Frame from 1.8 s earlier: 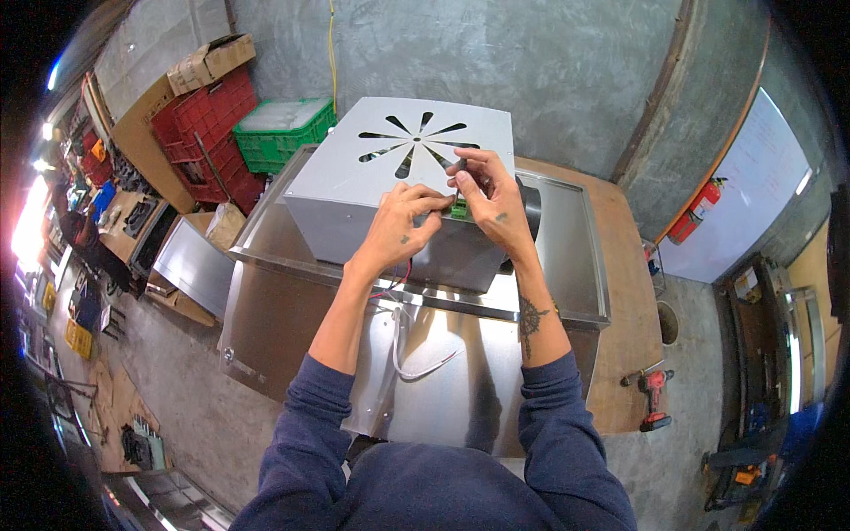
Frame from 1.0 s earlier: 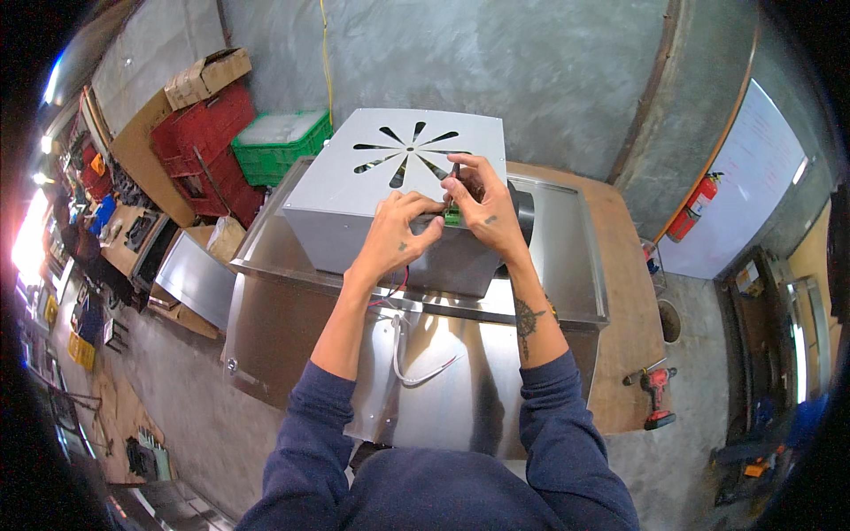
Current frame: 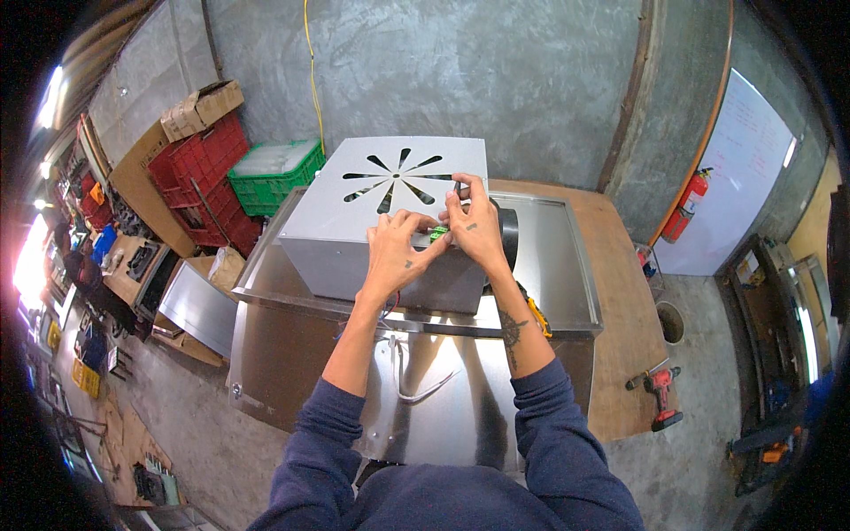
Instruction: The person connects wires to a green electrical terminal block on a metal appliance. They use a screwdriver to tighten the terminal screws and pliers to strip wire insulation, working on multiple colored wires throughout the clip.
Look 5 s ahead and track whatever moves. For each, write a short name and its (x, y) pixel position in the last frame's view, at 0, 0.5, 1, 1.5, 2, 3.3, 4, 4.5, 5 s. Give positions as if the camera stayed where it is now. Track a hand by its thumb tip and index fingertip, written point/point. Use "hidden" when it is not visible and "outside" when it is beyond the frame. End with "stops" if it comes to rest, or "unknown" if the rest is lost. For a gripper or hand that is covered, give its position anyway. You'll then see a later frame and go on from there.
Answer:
small black screwdriver: (458, 192) (452, 197) (444, 199) (434, 202) (439, 201) (440, 202) (438, 200) (435, 201) (442, 200)
right hand: (450, 192)/(454, 177) (441, 195)/(446, 181) (433, 201)/(439, 183) (425, 209)/(428, 189) (427, 206)/(436, 188) (434, 203)/(436, 185) stops

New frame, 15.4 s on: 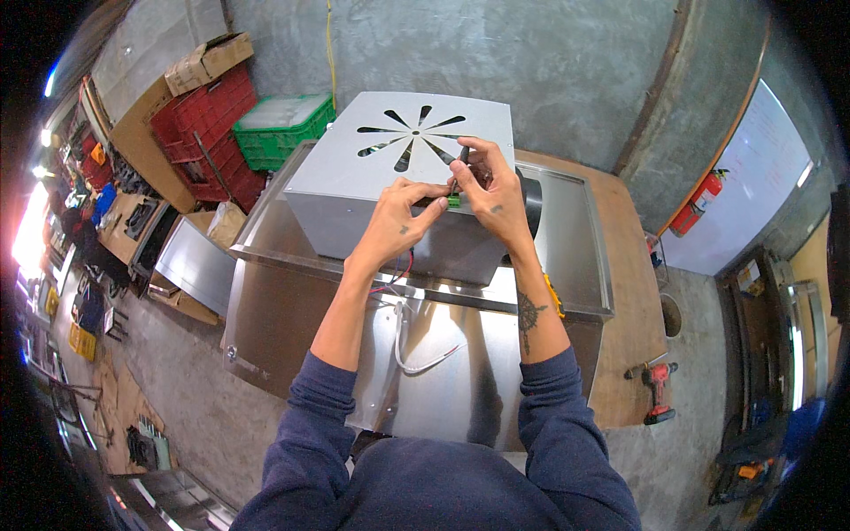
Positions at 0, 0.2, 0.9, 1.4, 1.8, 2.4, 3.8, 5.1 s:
small black screwdriver: (464, 159) (462, 160) (456, 163) (457, 162) (457, 163) (455, 162) (458, 161) (494, 165)
green terminal block: (454, 202) (454, 201) (454, 201) (454, 201) (455, 200) (453, 203) (454, 203) (482, 202)
bundle of red and dark wires: (410, 260) (410, 260) (410, 259) (412, 259) (411, 260) (410, 260) (410, 260) (424, 273)
left hand: (445, 205)/(447, 193) (444, 206)/(446, 194) (444, 205)/(446, 193) (445, 206)/(446, 194) (444, 206)/(447, 193) (444, 206)/(448, 194) (443, 207)/(444, 194) (472, 211)/(474, 200)
right hand: (455, 166)/(459, 141) (452, 168)/(456, 144) (451, 171)/(452, 145) (452, 169)/(450, 142) (447, 173)/(450, 146) (451, 172)/(448, 147) (454, 169)/(449, 149) (488, 168)/(490, 145)

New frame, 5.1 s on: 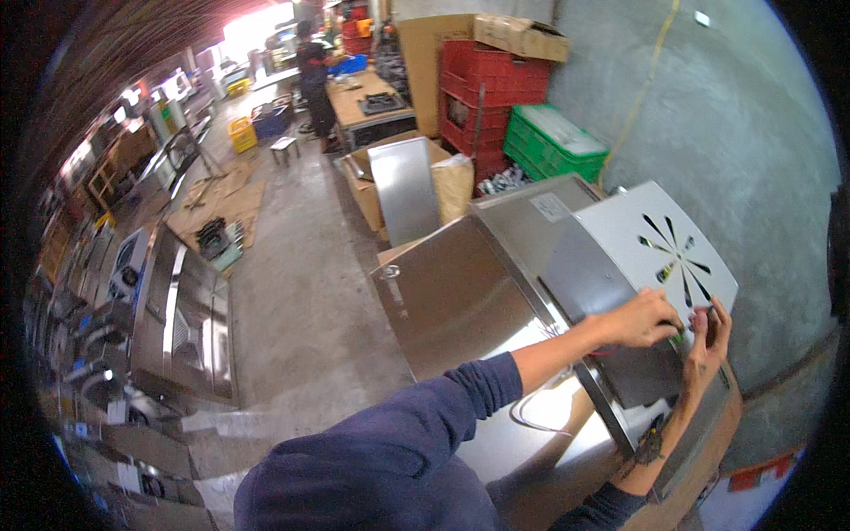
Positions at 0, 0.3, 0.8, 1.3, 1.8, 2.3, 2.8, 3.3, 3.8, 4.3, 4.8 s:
small black screwdriver: (705, 317) (699, 313) (702, 311) (702, 311) (698, 309) (690, 299) (690, 297) (692, 297) (690, 293) (696, 298) (689, 296)
green terminal block: (680, 337) (677, 336) (680, 335) (681, 336) (676, 334) (668, 323) stops
bundle of red and dark wires: (604, 352) (605, 350) (607, 350) (609, 350) (606, 348) (597, 339) (608, 336) stops
left hand: (670, 338)/(676, 331) (670, 336)/(676, 330) (671, 337)/(676, 329) (671, 336)/(676, 329) (668, 334)/(674, 327) (660, 323)/(667, 316) (656, 315)/(664, 309) stops
right hand: (701, 316)/(713, 301) (699, 312)/(711, 297) (701, 313)/(712, 295) (701, 313)/(711, 296) (696, 313)/(708, 293) (687, 303)/(700, 286) (686, 297)/(698, 279) (689, 296)/(698, 280) (686, 297)/(696, 278) (690, 298)/(701, 282) (682, 297)/(696, 283)

